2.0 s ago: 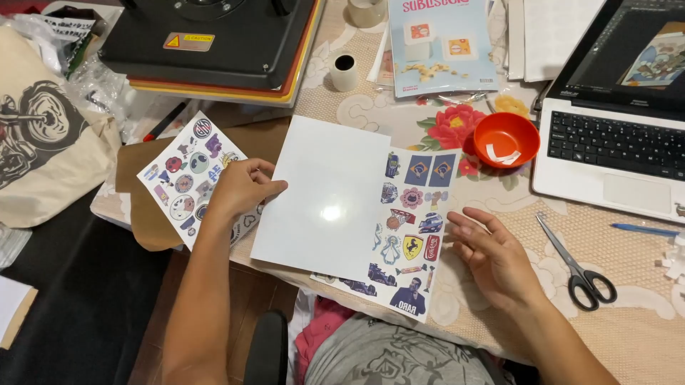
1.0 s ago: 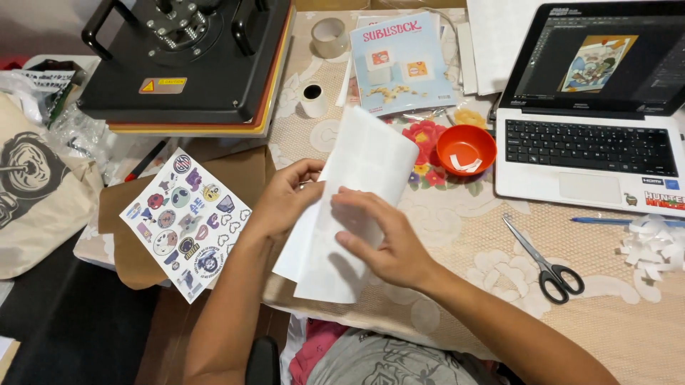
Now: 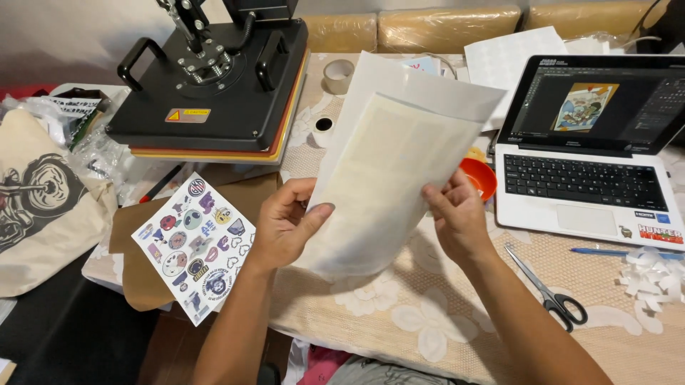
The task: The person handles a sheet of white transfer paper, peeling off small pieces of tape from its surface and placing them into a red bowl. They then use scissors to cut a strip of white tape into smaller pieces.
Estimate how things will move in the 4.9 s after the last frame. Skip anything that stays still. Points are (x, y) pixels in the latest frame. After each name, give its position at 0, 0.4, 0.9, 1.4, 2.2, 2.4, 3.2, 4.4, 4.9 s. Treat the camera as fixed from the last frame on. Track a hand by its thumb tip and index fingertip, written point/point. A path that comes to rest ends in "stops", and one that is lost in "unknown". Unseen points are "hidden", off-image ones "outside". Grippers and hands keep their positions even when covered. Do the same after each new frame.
printed transfer sheet with white back: (387, 182) (431, 194) (430, 199) (428, 192) (421, 187) (422, 184) (402, 193) (416, 202) (431, 217)
glossy blank white sheet: (396, 86) (425, 143) hidden hidden hidden hidden hidden hidden hidden
left hand: (326, 209)/(325, 184) (349, 224)/(346, 217) (373, 220)/(363, 211) (374, 212)/(361, 205) (364, 195)/(353, 191) (376, 198)/(362, 197) (369, 195)/(369, 195) (360, 166)/(361, 157) (367, 181)/(371, 167)
right hand: (423, 188)/(433, 157) (467, 193)/(498, 180) (458, 201)/(498, 183) (444, 206)/(483, 188) (438, 221)/(467, 200) (436, 226)/(467, 203) (433, 242)/(452, 210) (454, 229)/(470, 207) (498, 185)/(555, 135)

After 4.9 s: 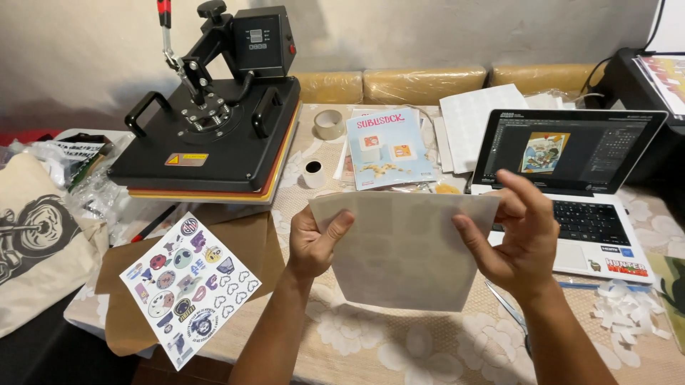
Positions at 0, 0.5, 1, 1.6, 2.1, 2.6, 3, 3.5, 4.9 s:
printed transfer sheet with white back: (405, 248) (406, 249) (407, 251) (415, 245) (412, 238) (379, 273) (376, 293) (381, 297) (381, 297)
small white tape strip: hidden hidden hidden hidden hidden (445, 230) (445, 230) (445, 230) (424, 203)
left hand: (347, 216)/(352, 204) (359, 232)/(364, 223) (364, 239)/(365, 229) (369, 236)/(371, 224) (358, 218)/(364, 228) (330, 207)/(314, 221) (328, 222)/(335, 223) (332, 225)/(335, 227) (363, 223)/(359, 213)
right hand: (462, 219)/(501, 175) (452, 223)/(477, 209) (468, 235)/(519, 192) (443, 277)/(467, 264) (440, 283)/(458, 255) (420, 320)/(426, 289) (421, 348)/(421, 319) (443, 314)/(446, 297) (428, 207)/(434, 203)

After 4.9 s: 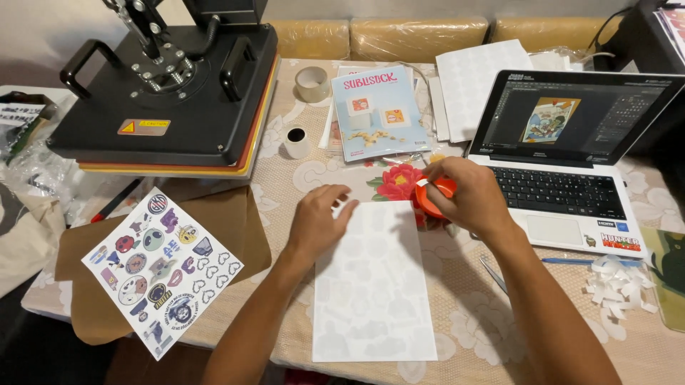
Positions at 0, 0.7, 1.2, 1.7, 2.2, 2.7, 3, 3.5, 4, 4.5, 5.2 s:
small white tape strip: (424, 183) (440, 214) (437, 213) (440, 218) (495, 193) (546, 277) (538, 302) (501, 307) (464, 313) (426, 318) (427, 320)
white tape backing strip: hidden hidden hidden hidden (444, 218) (468, 210) (518, 230) (601, 263) hidden hidden hidden
left hand: (354, 204)/(351, 192) (424, 221)/(432, 219) (427, 218)/(430, 220) (430, 218)/(435, 215) (424, 218)/(429, 219) (461, 215)/(453, 218) (540, 246)/(540, 247) (587, 271)/(591, 268) (420, 202)/(419, 203) (340, 243)/(330, 209) (359, 235)/(336, 207)
right hand: (427, 185)/(434, 182) (457, 216)/(454, 214) (445, 218)/(441, 215) (435, 231)/(442, 217) (517, 191)/(508, 187) (557, 278)/(551, 274) (542, 311)/(538, 284) (646, 302)/(645, 281) (659, 298)/(626, 281) (429, 315)/(415, 306) (430, 317)/(416, 311)

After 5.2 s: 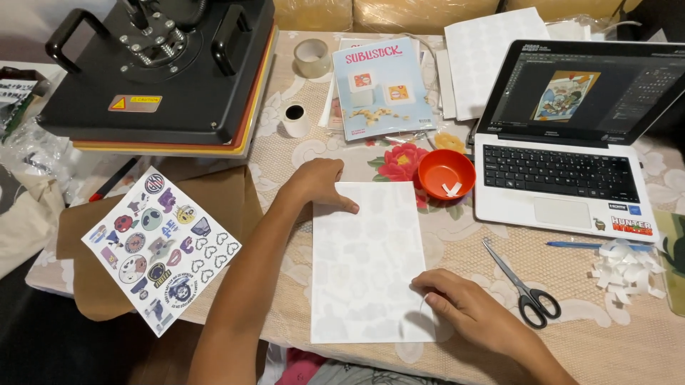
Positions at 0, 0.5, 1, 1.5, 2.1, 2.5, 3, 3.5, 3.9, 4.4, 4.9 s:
printed transfer sheet with white back: (370, 260) (370, 256) (368, 257) (384, 217) (392, 198) (394, 191) (426, 216) (407, 230) (412, 243) (419, 244) (429, 234)
small white tape strip: (424, 299) (420, 293) (422, 285) (425, 278) (400, 269) (421, 270) (446, 286) (487, 236) (385, 148) (387, 159) (400, 162)
left hand: (357, 214)/(334, 185) (338, 192)/(334, 178) (336, 212)/(342, 195) (329, 219)/(335, 212) (334, 214)/(343, 212) (330, 193)/(335, 162) (353, 202)/(364, 168) (348, 190)/(363, 156) (366, 207)/(373, 213) (365, 199)/(355, 221) (372, 207)/(374, 214)
right hand: (427, 296)/(413, 290) (425, 288)/(411, 286) (425, 286)/(413, 279) (439, 262)/(439, 206) (408, 257)/(408, 216) (431, 257)/(429, 221) (463, 268)/(466, 230) (510, 230)/(533, 202) (396, 127)/(406, 123) (407, 160)/(385, 152) (414, 150)/(397, 148)

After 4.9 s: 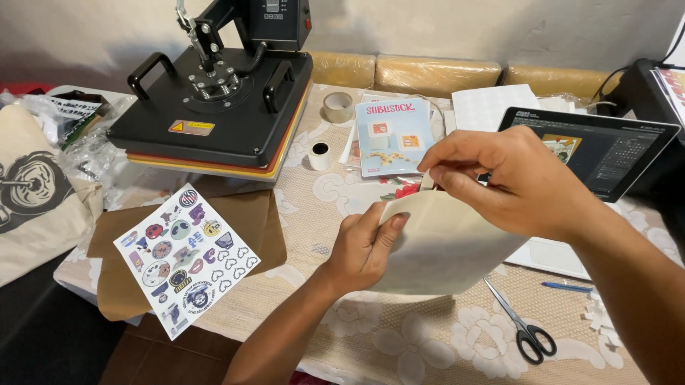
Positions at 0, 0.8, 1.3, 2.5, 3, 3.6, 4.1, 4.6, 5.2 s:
printed transfer sheet with white back: (444, 244) (443, 248) (443, 245) (421, 261) (420, 266) (438, 274) (436, 264) (441, 262) (437, 272)
small white tape strip: (426, 182) (429, 185) (432, 184) (413, 189) hidden hidden hidden hidden hidden
left hand: (397, 220)/(397, 229) (399, 222)/(390, 234) (400, 215)/(388, 236) (400, 214)/(421, 190) (399, 224)/(417, 217) (418, 237)/(427, 229) (422, 239)/(430, 229) (425, 238)/(424, 227) (422, 243)/(413, 252)
right hand: (437, 173)/(424, 172) (442, 179)/(428, 177) (446, 181)/(431, 183) (424, 197)/(411, 177) (410, 226)/(418, 202) (437, 230)/(438, 208) (436, 217)/(428, 199) (435, 227)/(422, 203) (429, 227)/(442, 227)

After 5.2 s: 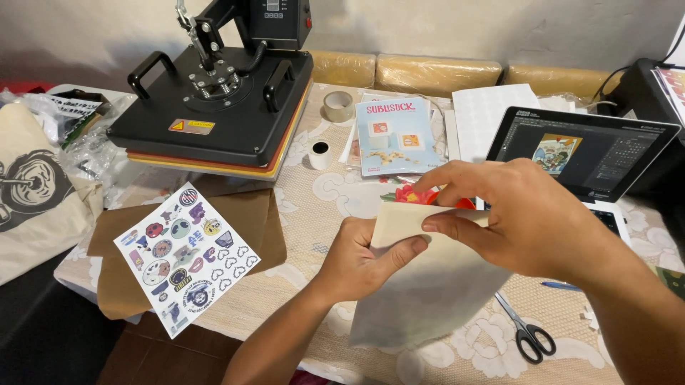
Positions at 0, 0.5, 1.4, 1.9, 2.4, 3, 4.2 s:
printed transfer sheet with white back: (437, 269) (408, 265) (364, 281) stops
small white tape strip: hidden hidden (452, 225) (452, 225) (452, 225) (460, 218) (453, 196)
left hand: (421, 241)/(413, 250) (367, 226)/(333, 251) (344, 224)/(338, 224) (343, 228)/(330, 220) (343, 229)/(329, 219) (343, 230)/(326, 214) (337, 229)/(326, 216)
right hand: (429, 225)/(442, 226) (467, 226)/(473, 215) (427, 282)/(428, 262) (464, 231)/(458, 215) (465, 225)/(458, 213) (473, 212)/(464, 203) (464, 197)/(461, 195)

